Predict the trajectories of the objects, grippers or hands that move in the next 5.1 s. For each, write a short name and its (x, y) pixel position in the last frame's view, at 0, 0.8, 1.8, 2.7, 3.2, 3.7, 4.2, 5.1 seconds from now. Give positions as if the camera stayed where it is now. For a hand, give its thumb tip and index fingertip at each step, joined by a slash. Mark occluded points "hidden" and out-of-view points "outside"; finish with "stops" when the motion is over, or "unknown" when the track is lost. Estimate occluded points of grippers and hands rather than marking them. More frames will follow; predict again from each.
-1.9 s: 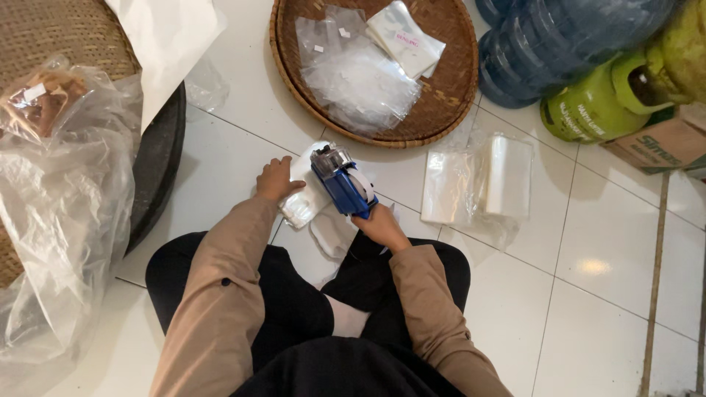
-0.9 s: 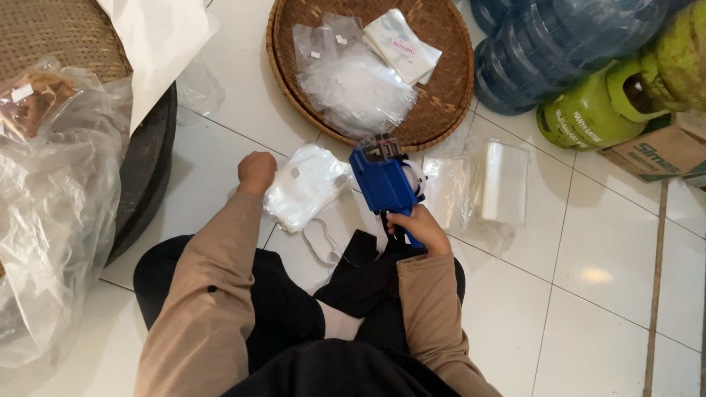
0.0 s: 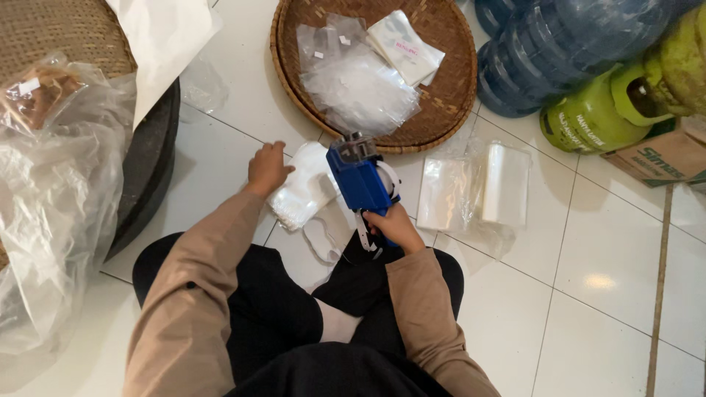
blue price label gun: (361, 179) (344, 200) (401, 164) (325, 187) (355, 198) (400, 163) (375, 174) (328, 192)
small clear plastic bag: (304, 185) (304, 185) (330, 74) hidden hidden hidden hidden hidden
small clear plastic bag: hidden hidden (310, 179) (310, 179) (302, 177) (291, 92) hidden hidden
left hand: (293, 170)/(283, 146) (288, 186)/(280, 170) (310, 82)/(306, 93) (286, 184)/(279, 163) (282, 180)/(274, 171) (260, 104)/(264, 111) (301, 158)/(290, 133) (287, 188)/(280, 167)
right hand: (365, 214)/(368, 213) (362, 233)/(373, 228) (401, 202)/(395, 202) (344, 221)/(355, 218) (374, 232)/(384, 229) (397, 201)/(395, 201) (380, 210)/(380, 210) (348, 226)/(357, 221)

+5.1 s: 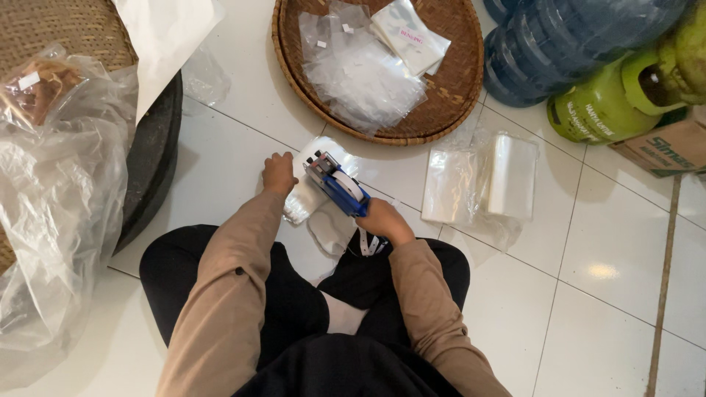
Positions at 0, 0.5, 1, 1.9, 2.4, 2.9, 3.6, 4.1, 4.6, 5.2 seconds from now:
blue price label gun: (339, 186) (393, 173) (425, 158) (339, 182) (369, 188) (410, 161) (361, 177) (336, 186) (390, 168) (396, 161)
small clear plastic bag: (309, 182) (314, 178) (323, 65) hidden hidden hidden hidden hidden hidden hidden
small clear plastic bag: hidden hidden (315, 182) (315, 182) (312, 179) (287, 104) hidden hidden hidden hidden
small clear plastic bag: hidden hidden hidden hidden hidden (310, 181) (310, 181) (310, 181) (290, 125) (343, 86)
left hand: (297, 181)/(289, 160) (287, 165)/(287, 163) (308, 85)/(308, 98) (297, 179)/(288, 159) (281, 161)/(284, 164) (268, 108)/(273, 113) (300, 178)/(287, 157) (298, 177)/(287, 159) (266, 129)/(267, 133) (311, 92)/(299, 83)
right hand: (359, 221)/(367, 215) (397, 211)/(397, 212) (419, 197)/(416, 197) (350, 216)/(360, 213) (383, 222)/(390, 225) (406, 196)/(404, 197) (370, 213)/(375, 212) (355, 220)/(364, 215) (393, 204)/(393, 206) (393, 198)/(392, 198)

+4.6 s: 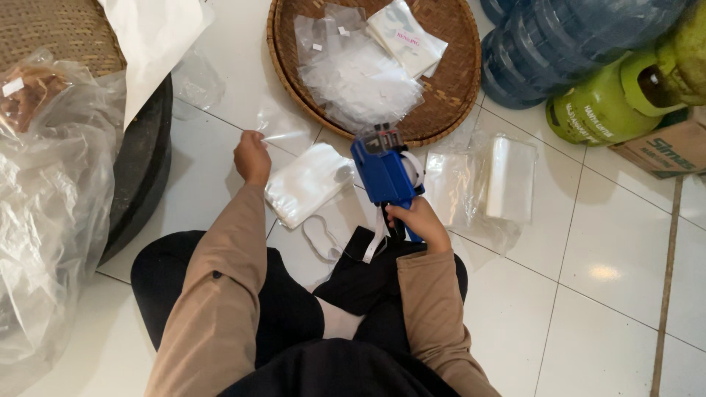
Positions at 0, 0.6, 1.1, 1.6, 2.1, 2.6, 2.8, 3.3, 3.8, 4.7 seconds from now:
blue price label gun: (385, 171) (391, 164) (335, 182) (350, 202) (396, 170) (377, 172) (358, 180) (328, 186) (380, 192) (387, 170)
small clear plastic bag: (284, 128) (337, 88) hidden hidden hidden hidden hidden hidden hidden hidden
small clear plastic bag: (308, 184) (308, 184) (308, 184) (308, 184) (280, 124) (340, 87) hidden hidden hidden hidden
small clear plastic bag: hidden hidden hidden hidden (307, 187) (307, 187) (307, 187) (307, 187) (308, 185) (333, 92)
left hand: (259, 133)/(261, 136) (304, 95)/(292, 86) (291, 181)/(285, 163) (285, 176)/(279, 163) (251, 119)/(253, 124) (304, 97)/(293, 90) (300, 184)/(286, 155) (292, 188)/(282, 164) (285, 175)/(276, 169) (316, 134)/(294, 111)
right hand: (388, 208)/(388, 209) (388, 202)/(388, 202) (345, 218)/(356, 217) (367, 235)/(379, 234) (397, 208)/(399, 213) (381, 211)/(384, 216) (367, 217)/(374, 221) (344, 223)/(356, 217) (388, 227)/(396, 232) (388, 209)/(389, 213)

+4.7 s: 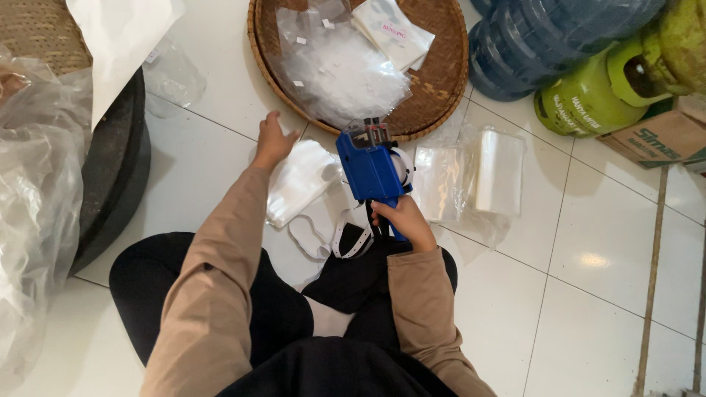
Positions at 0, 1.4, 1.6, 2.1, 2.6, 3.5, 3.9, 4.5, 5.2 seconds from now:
blue price label gun: (373, 165) (383, 176) (378, 176) (381, 171) (376, 170) (363, 168) (324, 185) (323, 191) (377, 159)
small clear plastic bag: (301, 183) (248, 112) (262, 134) (296, 50) (315, 82) hidden hidden hidden hidden
small clear plastic bag: hidden hidden hidden hidden hidden (290, 130) (286, 183) (290, 180) (298, 62)
left hand: (300, 130)/(277, 106) (231, 134)/(235, 135) (238, 141)/(242, 146) (287, 73)/(290, 74) (272, 143)/(226, 147) (256, 152)/(262, 156) (258, 185)/(263, 182) (265, 172)/(259, 175) (295, 89)/(302, 97)
right hand: (374, 205)/(375, 209) (385, 211)/(391, 219) (384, 212)/(388, 219) (384, 207)/(389, 217) (380, 208)/(388, 215) (366, 208)/(367, 210) (335, 220)/(347, 219) (338, 226)/(348, 219) (372, 198)/(374, 201)

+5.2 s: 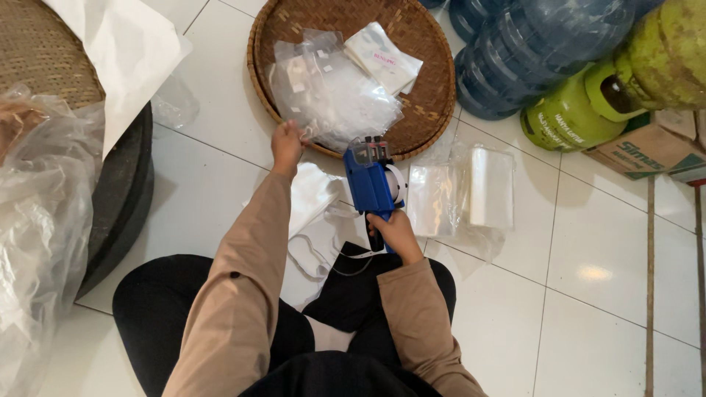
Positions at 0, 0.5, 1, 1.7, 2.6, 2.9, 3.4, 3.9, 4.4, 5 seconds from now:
blue price label gun: (373, 179) (321, 203) (312, 206) (373, 193) (308, 204) (319, 214) (378, 188) (384, 181) (321, 202) (332, 221)
small clear plastic bag: (310, 196) (310, 196) (310, 196) (247, 121) hidden hidden hidden hidden hidden hidden
small clear plastic bag: hidden hidden hidden (291, 207) (291, 207) (291, 207) (266, 154) (310, 89) hidden hidden
left hand: (293, 116)/(300, 123) (278, 203)/(265, 183) (277, 200)/(267, 185) (241, 136)/(246, 129) (278, 201)/(269, 181) (278, 201)/(268, 182) (239, 169)/(244, 168) (293, 108)/(288, 100) (276, 199)/(269, 181) (276, 199)/(269, 185)
right hand: (370, 216)/(371, 220) (331, 238)/(340, 234) (324, 241)/(339, 232) (374, 224)/(383, 231) (320, 239)/(334, 231) (333, 248)/(349, 234) (376, 221)/(377, 223) (378, 212)/(377, 214) (329, 236)/(341, 225) (344, 254)/(358, 243)

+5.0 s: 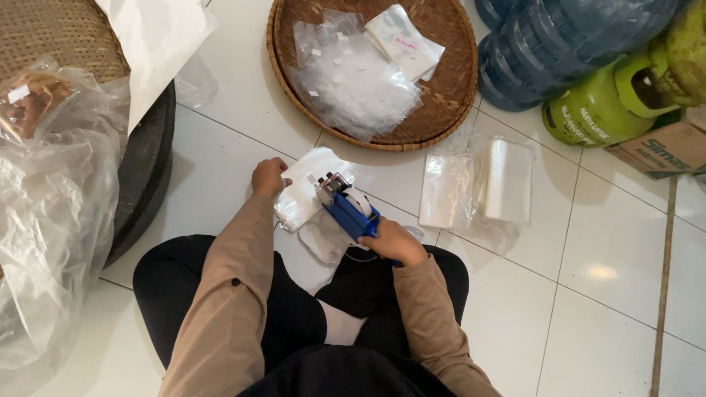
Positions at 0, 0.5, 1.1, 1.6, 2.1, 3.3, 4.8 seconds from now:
blue price label gun: (349, 206) (402, 171) (407, 166) (404, 169) (368, 177) (390, 179) outside
white label backing strip: (319, 241) (319, 241) (319, 241) (319, 241) (319, 241) (319, 241) (374, 253)
small clear plastic bag: (306, 187) (292, 127) (321, 137) (355, 77) hidden hidden hidden
left hand: (292, 183)/(285, 167) (254, 133)/(262, 140) (282, 116)/(292, 122) (323, 101)/(327, 102) (302, 174)/(291, 150) (287, 161)/(271, 155) (352, 256)/(363, 230)
right hand: (360, 240)/(374, 229) (397, 204)/(397, 208) (402, 199)/(400, 202) (399, 200)/(396, 203) (368, 213)/(373, 219) (389, 218)/(388, 223) (678, 367)/outside

